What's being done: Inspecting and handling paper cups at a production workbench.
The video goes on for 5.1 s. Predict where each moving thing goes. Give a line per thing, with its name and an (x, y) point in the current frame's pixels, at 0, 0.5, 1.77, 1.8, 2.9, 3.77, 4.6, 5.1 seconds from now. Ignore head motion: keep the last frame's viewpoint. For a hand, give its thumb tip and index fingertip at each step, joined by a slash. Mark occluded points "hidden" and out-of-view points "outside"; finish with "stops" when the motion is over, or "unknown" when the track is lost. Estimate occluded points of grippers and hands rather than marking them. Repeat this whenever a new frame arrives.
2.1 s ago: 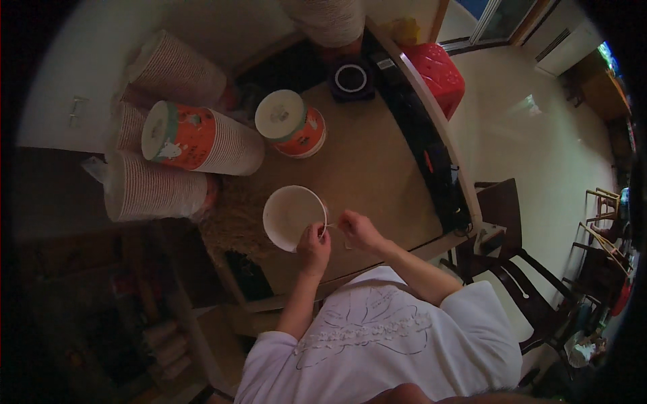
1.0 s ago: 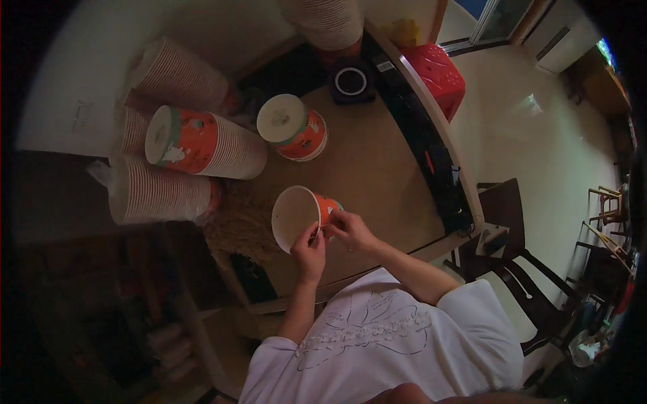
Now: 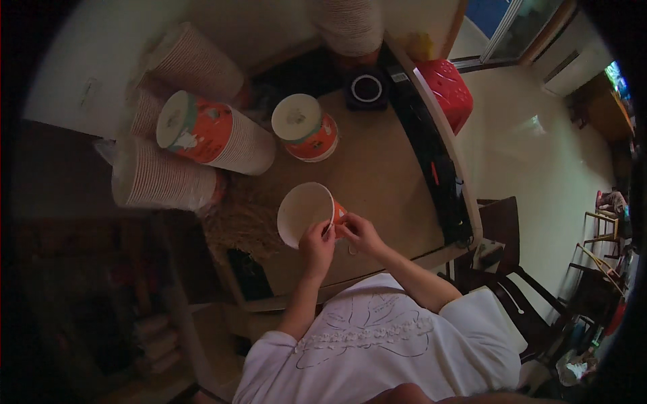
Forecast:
orange and white paper tub: (310, 214) (309, 208) (295, 204) (295, 203) (294, 201) (296, 198) (317, 203) (339, 252)
piece of brown twine: (338, 226) (337, 223) (330, 220) (330, 221) (321, 219) (320, 224) (336, 242) (363, 236)
left hand: (331, 228)/(327, 222) (328, 229)/(325, 223) (307, 214)/(303, 206) (306, 213)/(302, 205) (316, 223)/(314, 218) (312, 222)/(308, 214) (316, 242)/(319, 238) (314, 251)/(319, 238)
right hand: (339, 228)/(340, 228) (342, 224)/(342, 223) (345, 223)/(345, 216) (345, 223)/(345, 216) (328, 217)/(329, 216) (330, 227)/(334, 227) (358, 247)/(355, 249) (373, 236)/(369, 237)

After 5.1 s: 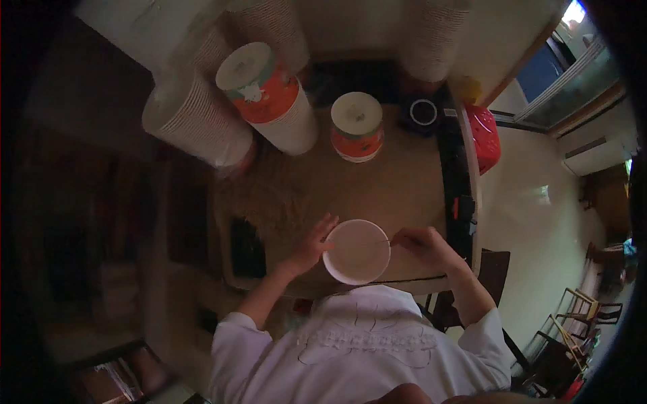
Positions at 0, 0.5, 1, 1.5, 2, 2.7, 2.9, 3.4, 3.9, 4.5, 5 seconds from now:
orange and white paper tub: (357, 251) (361, 250) (359, 248) (361, 248) (361, 248) (359, 249) (359, 250) (359, 250) (359, 250) (348, 232) (351, 233)
piece of brown twine: (389, 242) (363, 239) (384, 251) (392, 269) (388, 264) (392, 254) (390, 257) (388, 257) (395, 266) (375, 249) (380, 245)
left hand: (327, 245)/(336, 233) (331, 248)/(326, 236) (369, 260)/(374, 246) (398, 284)/(406, 256) (386, 269)/(388, 262) (381, 258)/(379, 256) (382, 256)/(379, 255) (379, 254)/(378, 253) (389, 273)/(387, 267) (367, 257)/(368, 248) (374, 256)/(374, 245)
right hand: (399, 245)/(394, 244) (377, 236)/(369, 237) (394, 254)/(390, 254) (391, 273)/(388, 269) (392, 268)/(389, 264) (400, 255)/(399, 253) (396, 262)/(395, 259) (393, 262)/(394, 259) (409, 257)/(405, 258) (380, 251)/(379, 249) (380, 248)/(380, 245)

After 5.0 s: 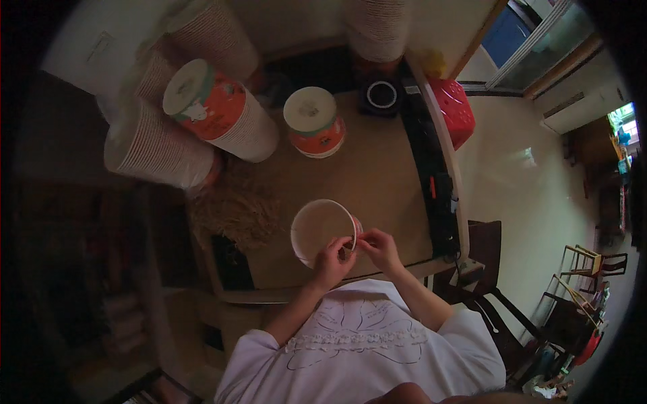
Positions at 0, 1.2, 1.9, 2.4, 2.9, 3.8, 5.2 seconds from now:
left hand: (352, 252)/(351, 240) (356, 246)/(354, 243) (360, 246)/(360, 240) (361, 240)/(359, 239) (357, 246)/(363, 240) (376, 331)/(372, 328) (358, 236)/(352, 232)
right hand: (358, 242)/(358, 239) (372, 240)/(372, 235) (371, 241)/(372, 239) (368, 234)/(369, 233) (368, 231)/(369, 228) (367, 231)/(367, 228) (364, 229)/(361, 229)

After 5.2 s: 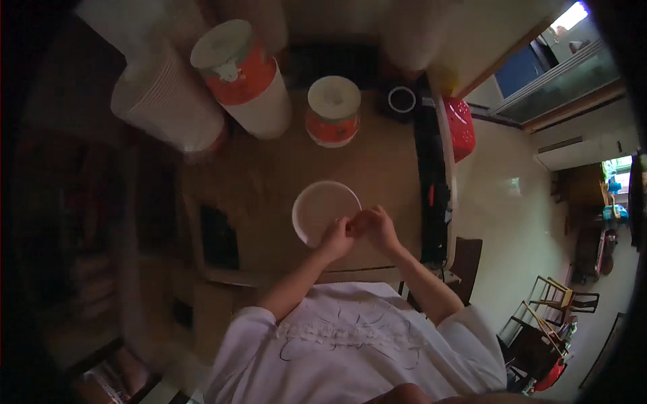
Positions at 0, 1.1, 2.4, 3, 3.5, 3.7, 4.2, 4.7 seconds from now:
piece of brown twine: (353, 224) (360, 213) (361, 218) (362, 217) (361, 215) (366, 215) (370, 213) (366, 222)
right hand: (362, 224)/(360, 224) (365, 216)/(361, 213) (367, 227)/(365, 218) (370, 221)/(370, 219) (368, 215)/(367, 213) (374, 216)/(373, 213) (378, 208)/(378, 202) (371, 226)/(367, 221)

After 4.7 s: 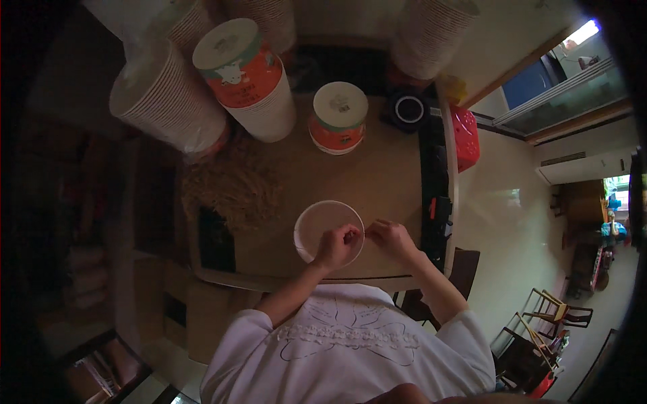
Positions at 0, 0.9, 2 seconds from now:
right hand: (370, 237)/(367, 232) (387, 229)/(389, 230) (365, 231)/(363, 229)

